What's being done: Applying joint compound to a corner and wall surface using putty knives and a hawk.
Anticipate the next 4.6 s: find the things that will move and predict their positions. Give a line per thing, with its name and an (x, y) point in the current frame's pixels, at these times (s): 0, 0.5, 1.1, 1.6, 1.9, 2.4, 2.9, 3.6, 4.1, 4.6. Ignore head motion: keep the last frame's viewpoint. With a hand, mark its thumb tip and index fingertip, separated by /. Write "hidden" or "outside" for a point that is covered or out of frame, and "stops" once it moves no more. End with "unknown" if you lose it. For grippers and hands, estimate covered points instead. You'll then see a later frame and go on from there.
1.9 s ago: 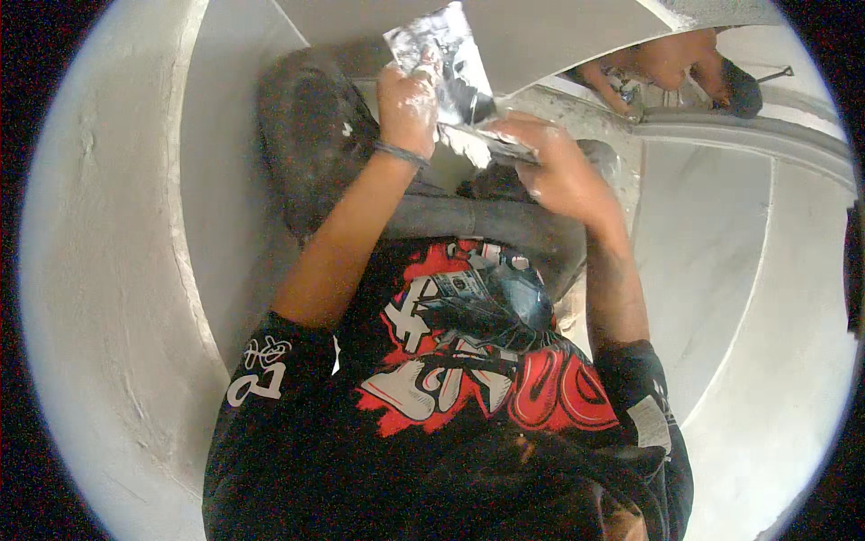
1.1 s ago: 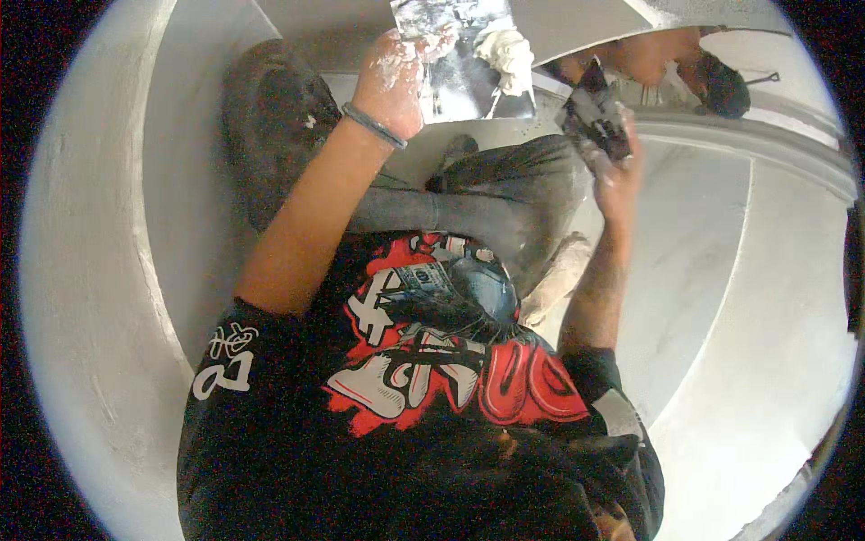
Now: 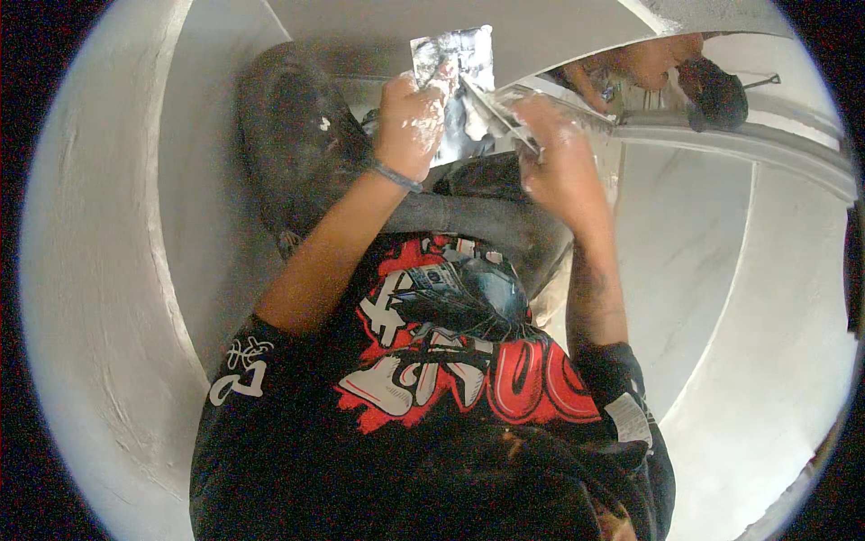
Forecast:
metal putty blade: (456, 92) (443, 91) (430, 114) (408, 73) (377, 82) (399, 66) (461, 88) (457, 109) (457, 122) (433, 153)
metal putty blade: (499, 116) (571, 125) (530, 134) (472, 87) (444, 128) (421, 119) (579, 148) (529, 149) (499, 178) (525, 211)
left hand: (446, 76)/(451, 96) (423, 84)/(441, 80) (396, 108)/(415, 93) (375, 87)/(410, 51) (380, 72)/(394, 61) (405, 56)/(416, 57) (432, 98)/(469, 78) (436, 86)/(443, 63) (458, 113)/(465, 93) (406, 139)/(432, 121)
right hand: (538, 153)/(514, 109) (570, 164)/(576, 115) (549, 172)/(542, 127) (486, 113)/(475, 80) (469, 125)/(472, 102) (430, 126)/(432, 111) (573, 167)/(576, 146) (523, 169)/(544, 138) (533, 206)/(515, 174) (554, 224)/(527, 185)

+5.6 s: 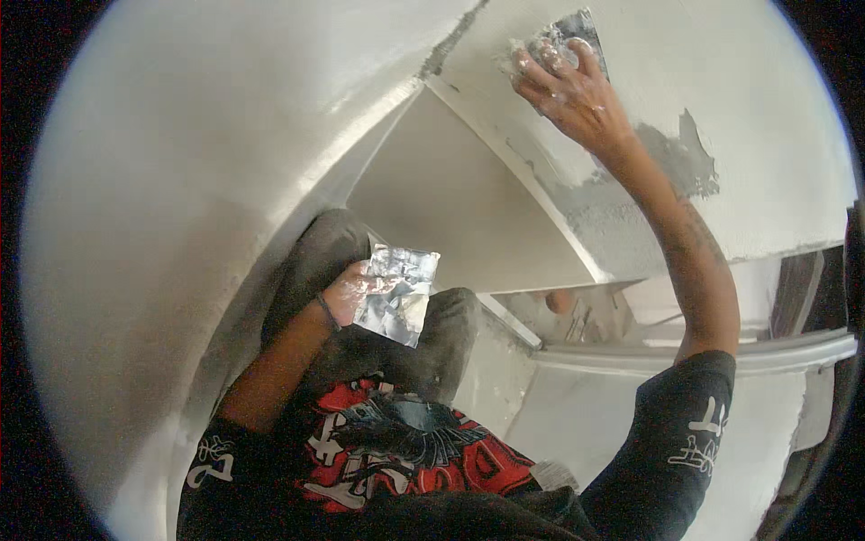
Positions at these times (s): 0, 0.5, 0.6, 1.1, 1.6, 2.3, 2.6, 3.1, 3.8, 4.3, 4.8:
metal putty blade: (565, 51) (625, 121) (638, 145) (530, 34) (629, 139) (508, 37) (595, 119) (514, 48) (629, 184) (503, 66) (614, 189)
right hand: (542, 95)/(522, 82) (613, 164)/(595, 150) (621, 187)/(604, 172) (513, 82)/(498, 72) (616, 189)/(605, 178) (495, 89)/(481, 81) (580, 171)/(565, 158) (496, 104)/(480, 91) (608, 225)/(600, 208) (486, 107)/(474, 91) (587, 228)/(586, 213)

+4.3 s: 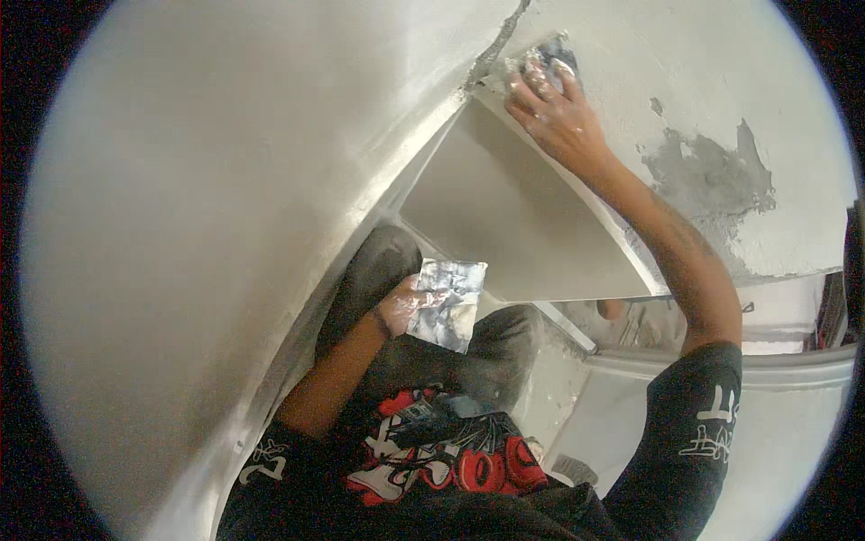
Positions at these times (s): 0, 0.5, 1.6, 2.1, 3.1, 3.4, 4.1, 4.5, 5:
metal putty blade: (447, 304) (443, 300) (446, 305) (528, 286) (455, 262) (457, 257) (446, 340) stops
metal putty blade: (543, 68) (666, 192) (687, 263) (604, 315) (484, 327) (475, 324) (752, 350) outside (740, 88)
left hand: (442, 298)/(460, 279) (434, 296)/(448, 279) (419, 289)/(447, 283) (518, 278)/(522, 261) (461, 252)/(475, 244) (474, 257)/(478, 254) (450, 322)/(457, 312) (452, 316)/(462, 312) (453, 314)/(461, 313)
right hand: (530, 112)/(517, 96) (640, 234)/(639, 218) (663, 301)/(664, 276) (578, 360)/(615, 302) (493, 336)/(492, 300) (483, 330)/(479, 307) (724, 370)/(749, 338) (674, 62)/(633, 30) (707, 149)/(683, 123)

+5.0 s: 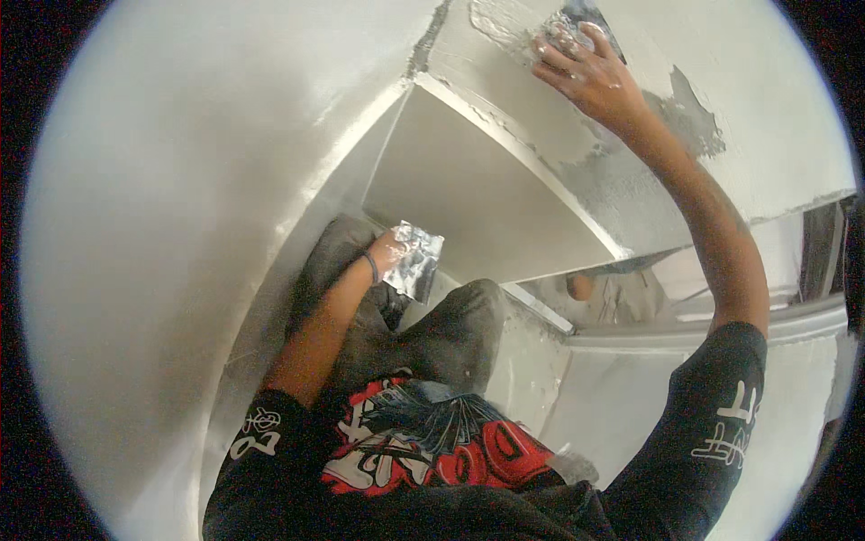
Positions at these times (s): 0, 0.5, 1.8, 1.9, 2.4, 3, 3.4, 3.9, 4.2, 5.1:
metal putty blade: (578, 34) (642, 107) outside (518, 2) (646, 112) (500, 13) (647, 131) (522, 57) (616, 148) (531, 204)
left hand: (415, 243)/(422, 244) (415, 242)/(421, 237) (421, 246)/(428, 245) (418, 246)/(425, 245) (414, 243)/(421, 238) (413, 249)/(419, 245) (415, 243)/(421, 238) (418, 245)/(422, 238) (414, 244)/(420, 238) (405, 240)/(408, 216)
right hand: (562, 78)/(539, 66) (620, 152)/(603, 134) (491, 48)/(469, 41) (508, 52)/(485, 45) (619, 156)/(607, 142) (488, 62)/(470, 52) (630, 170)/(617, 152) (511, 107)/(497, 92) (600, 185)/(589, 167) (511, 243)/(543, 211)

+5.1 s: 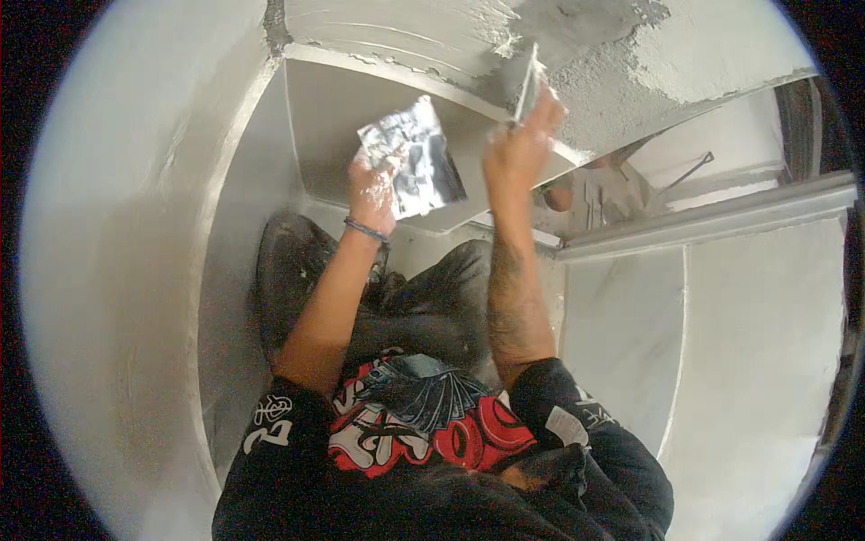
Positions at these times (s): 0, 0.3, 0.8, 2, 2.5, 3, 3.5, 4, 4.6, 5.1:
metal putty blade: (412, 160) (337, 182) (343, 191) (336, 186) (339, 182) (351, 219) (343, 209) (374, 204) (345, 210) (330, 214)
metal putty blade: (528, 87) (501, 70) (480, 62) (389, 172) (358, 233) (379, 45) outside outside (322, 4) (465, 32)
left hand: (399, 157)/(395, 133) (320, 181)/(318, 160) (323, 192)/(328, 174) (321, 173)/(334, 161) (342, 163)/(339, 164) (342, 218)/(347, 212) (349, 207)/(352, 197) (349, 206)/(352, 204) (341, 202)/(344, 198) (326, 204)/(333, 203)
right hand: (516, 132)/(544, 90) (480, 85)/(530, 71) (477, 86)/(493, 62) (417, 197)/(387, 155) (368, 233)/(356, 211) (380, 82)/(359, 42) (308, 43)/(287, 44) (323, 40)/(299, 40) (333, 47)/(314, 46) (459, 84)/(438, 75)

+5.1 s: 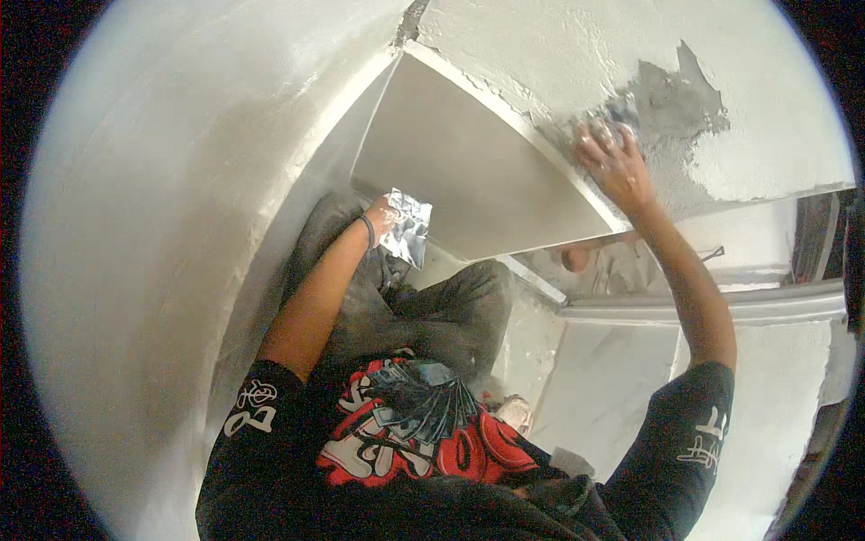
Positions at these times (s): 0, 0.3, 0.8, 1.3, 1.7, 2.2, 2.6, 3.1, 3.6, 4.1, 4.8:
metal putty blade: (406, 227) (419, 228) (428, 231) (415, 229) (417, 228) (426, 229) (429, 229) (421, 230) (426, 229) (422, 229) (406, 227)
metal putty blade: (608, 122) (529, 66) (486, 38) (550, 78) (598, 127) outside (589, 51) (603, 106) (495, 21) (627, 143) (473, 15)
left hand: (405, 216)/(412, 218) (423, 217)/(436, 214) (431, 220)/(439, 219) (422, 219)/(435, 217) (423, 215)/(429, 213) (432, 217)/(444, 214) (432, 215)/(440, 213) (423, 217)/(433, 219) (431, 217)/(436, 213) (428, 214)/(435, 211) (414, 225)/(424, 219)
right hand: (588, 164)/(573, 148) (510, 109)/(491, 93) (473, 74)/(453, 62) (542, 121)/(526, 106) (576, 167)/(563, 149) (500, 44)/(483, 34) (561, 90)/(548, 77) (582, 159)/(565, 139) (484, 64)/(467, 54) (609, 183)/(598, 169) (472, 71)/(453, 58)

